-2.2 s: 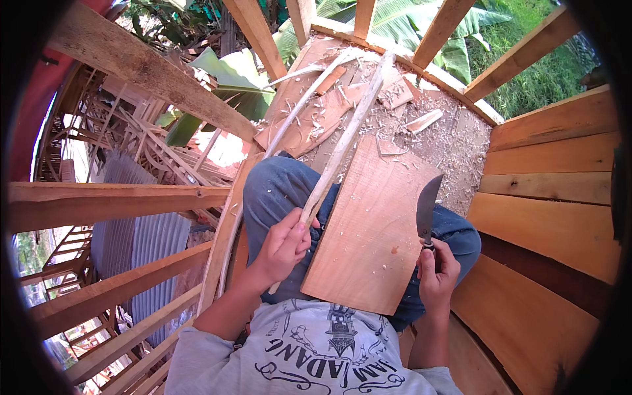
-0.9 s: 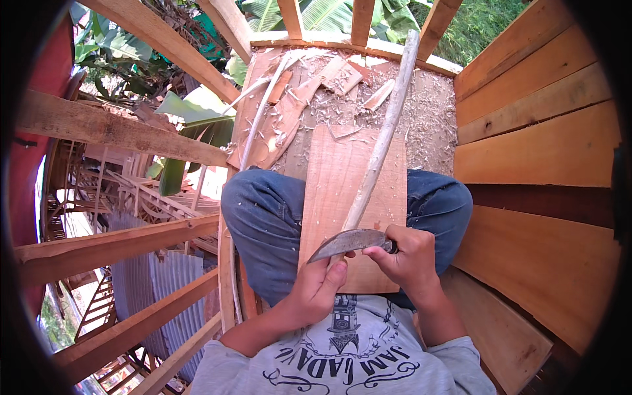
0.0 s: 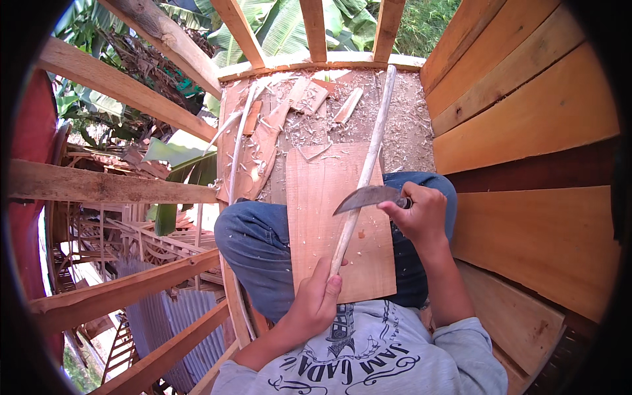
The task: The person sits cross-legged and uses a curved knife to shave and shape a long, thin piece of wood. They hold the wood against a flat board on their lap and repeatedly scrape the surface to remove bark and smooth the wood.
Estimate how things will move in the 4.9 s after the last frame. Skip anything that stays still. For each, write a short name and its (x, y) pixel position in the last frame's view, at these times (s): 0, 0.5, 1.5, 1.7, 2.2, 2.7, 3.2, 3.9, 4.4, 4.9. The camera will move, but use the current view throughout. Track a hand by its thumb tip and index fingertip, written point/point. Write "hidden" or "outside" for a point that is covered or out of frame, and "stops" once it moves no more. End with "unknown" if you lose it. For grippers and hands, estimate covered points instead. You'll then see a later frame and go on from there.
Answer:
long thin wooden stick with bark: (366, 176) (349, 163) (376, 194) (387, 210) (383, 225) (348, 200) (372, 185) (373, 173) stops
curved knife: (373, 196) (387, 206) (364, 261) (375, 267) (381, 269) (358, 241) (359, 237) (347, 252) (347, 255) (342, 262)
left hand: (339, 275)/(345, 265) (317, 258)/(322, 250) (349, 287)/(345, 271) (353, 299)/(351, 282) (346, 313)/(346, 299) (325, 285)/(320, 270) (335, 281)/(326, 263) (333, 271)/(328, 247) (332, 273)/(327, 249) (332, 277)/(324, 252)
right hand: (383, 193)/(416, 198) (389, 215)/(400, 227) (369, 282)/(382, 262) (375, 287)/(407, 268) (377, 283)/(429, 267) (355, 264)/(378, 251) (365, 241)/(385, 241) (355, 240)/(372, 236) (352, 249)/(369, 241) (356, 246)/(369, 238)

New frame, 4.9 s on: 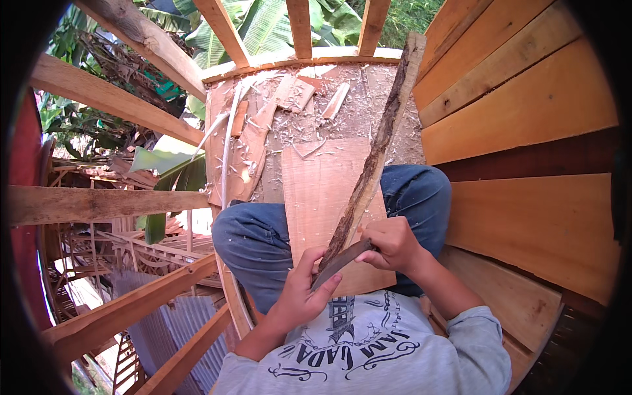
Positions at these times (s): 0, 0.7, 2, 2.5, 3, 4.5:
long thin wooden stick with bark: (374, 166) (369, 173) (369, 168) (373, 171) (377, 166) (360, 159)
curved knife: (346, 258) (346, 239) (342, 250) (345, 251) (358, 233) (355, 215)
left hand: (337, 274)/(327, 250) (333, 277)/(325, 248) (326, 282)/(318, 256) (331, 284)/(323, 256) (332, 283)/(322, 255) (322, 277)/(318, 249)
right hand: (358, 241)/(369, 232) (353, 243)/(361, 235) (350, 256)/(362, 244) (351, 258)/(361, 245) (358, 248)/(365, 236) (368, 244)/(371, 249)

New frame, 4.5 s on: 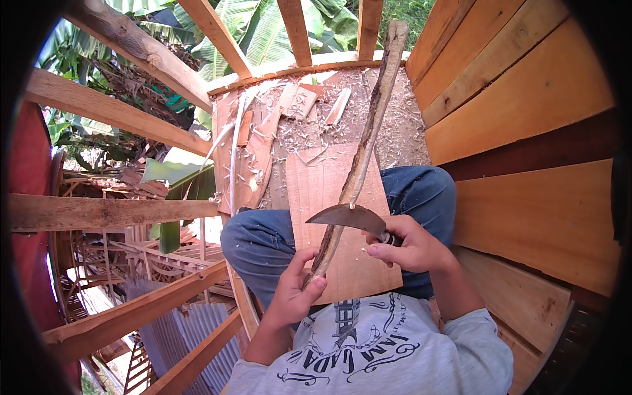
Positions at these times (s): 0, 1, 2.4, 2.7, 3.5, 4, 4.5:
long thin wooden stick with bark: (361, 163) (369, 166) (383, 171) (416, 175) (384, 172) (405, 175) (372, 178)
curved knife: (357, 217) (360, 224) (404, 208) (394, 222) (427, 206) (387, 225) (497, 158)
left hand: (326, 279)/(323, 252) (328, 284)/(326, 260) (339, 289)/(344, 259) (348, 290)/(347, 255) (333, 285)/(349, 266) (333, 293)/(345, 279) (324, 292)/(333, 280)
right hand: (370, 246)/(374, 251) (374, 265)/(372, 267) (391, 249)/(397, 250) (387, 253)/(390, 257) (398, 226)/(403, 232) (390, 243)/(395, 249) (470, 180)/(460, 203)

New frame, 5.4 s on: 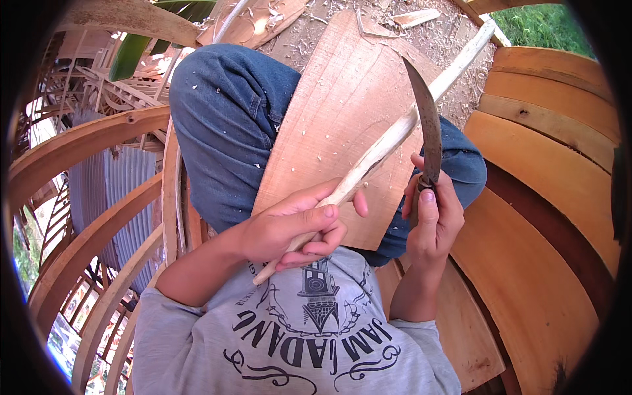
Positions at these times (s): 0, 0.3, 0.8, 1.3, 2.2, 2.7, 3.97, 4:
long thin wooden stick with bark: (383, 148) (393, 182) (396, 160) (395, 134) (423, 154) (409, 151) (377, 142) (378, 141)
curved knife: (430, 128) (438, 145) (446, 144) (415, 153) (398, 192) (385, 188) (357, 181) (359, 180)
left hand: (341, 202)/(360, 210) (367, 220)/(379, 224) (349, 216)/(344, 219) (344, 196)/(343, 195) (350, 216)/(345, 195) (335, 220)/(330, 195) (313, 218)/(307, 197) (313, 218)/(307, 197)
right hand: (422, 189)/(417, 164) (395, 193)/(392, 165) (428, 181)/(411, 158) (389, 187)/(405, 174) (382, 201)/(412, 204) (371, 198)/(418, 201) (350, 197)/(400, 206) (352, 195)/(402, 204)

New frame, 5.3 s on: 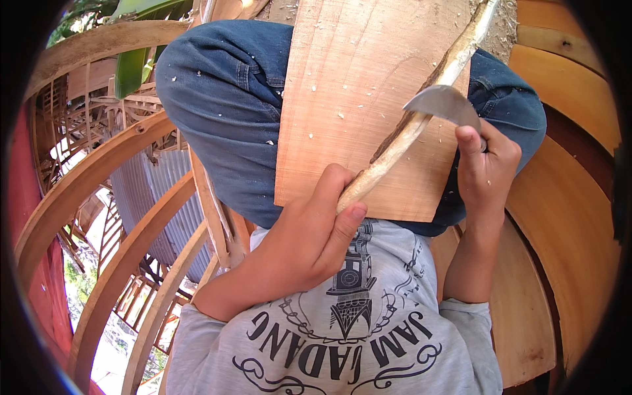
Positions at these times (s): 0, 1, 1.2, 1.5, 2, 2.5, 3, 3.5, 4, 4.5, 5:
long thin wooden stick with bark: (431, 99) (453, 101) (461, 103) (455, 101) (446, 97) (466, 104) (474, 103) (482, 107) (490, 109) (489, 102) (495, 111)
curved knife: (449, 105) (408, 161) (401, 172) (392, 175) (385, 171) (393, 170) (411, 164) (445, 149) (480, 139) (496, 121) (517, 127)
left hand: (360, 205)/(354, 187) (338, 208)/(330, 181) (332, 210)/(324, 182) (329, 210)/(320, 184) (319, 211)/(315, 187) (322, 214)/(317, 192) (326, 215)/(320, 191) (327, 216)/(318, 193) (328, 215)/(318, 191) (337, 213)/(326, 189) (345, 211)/(333, 185)
right hand: (445, 124)/(468, 138) (442, 150)/(459, 151) (437, 154)/(447, 148) (426, 160)/(445, 153) (416, 159)/(438, 153) (416, 161)/(442, 160) (419, 161)/(444, 159) (433, 156)/(439, 146) (435, 161)/(443, 152) (439, 151)/(451, 150) (459, 154)/(462, 151)

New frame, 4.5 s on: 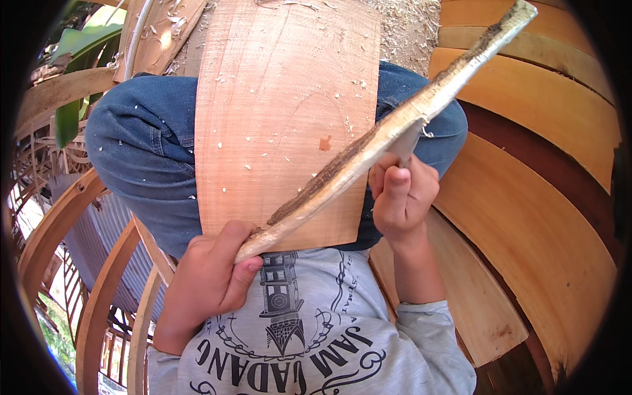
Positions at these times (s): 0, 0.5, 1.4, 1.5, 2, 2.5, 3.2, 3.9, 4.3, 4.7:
long thin wooden stick with bark: (400, 123) (407, 131) (392, 123) (395, 125) (374, 97) (379, 93) (377, 98) (325, 76) (275, 63) (277, 60)
curved knife: (406, 144) (430, 145) (396, 128) (425, 120) (381, 111) (361, 125) (328, 167) (318, 120) (259, 121) (221, 168)
left hand: (263, 256)/(251, 234) (270, 252)/(255, 230) (265, 245)/(251, 224) (266, 244)/(253, 222) (251, 240)/(241, 219) (246, 238)/(237, 218) (251, 239)/(242, 215) (203, 230)/(206, 216) (180, 217)/(187, 207) (178, 215)/(184, 208)
right hand: (344, 188)/(363, 178) (366, 186)/(376, 175) (359, 183)/(377, 176) (377, 166)/(390, 169) (356, 154)/(382, 159) (341, 165)/(358, 159) (347, 166)/(371, 164) (356, 199)/(356, 182) (279, 170)/(300, 158) (265, 208)/(279, 195)

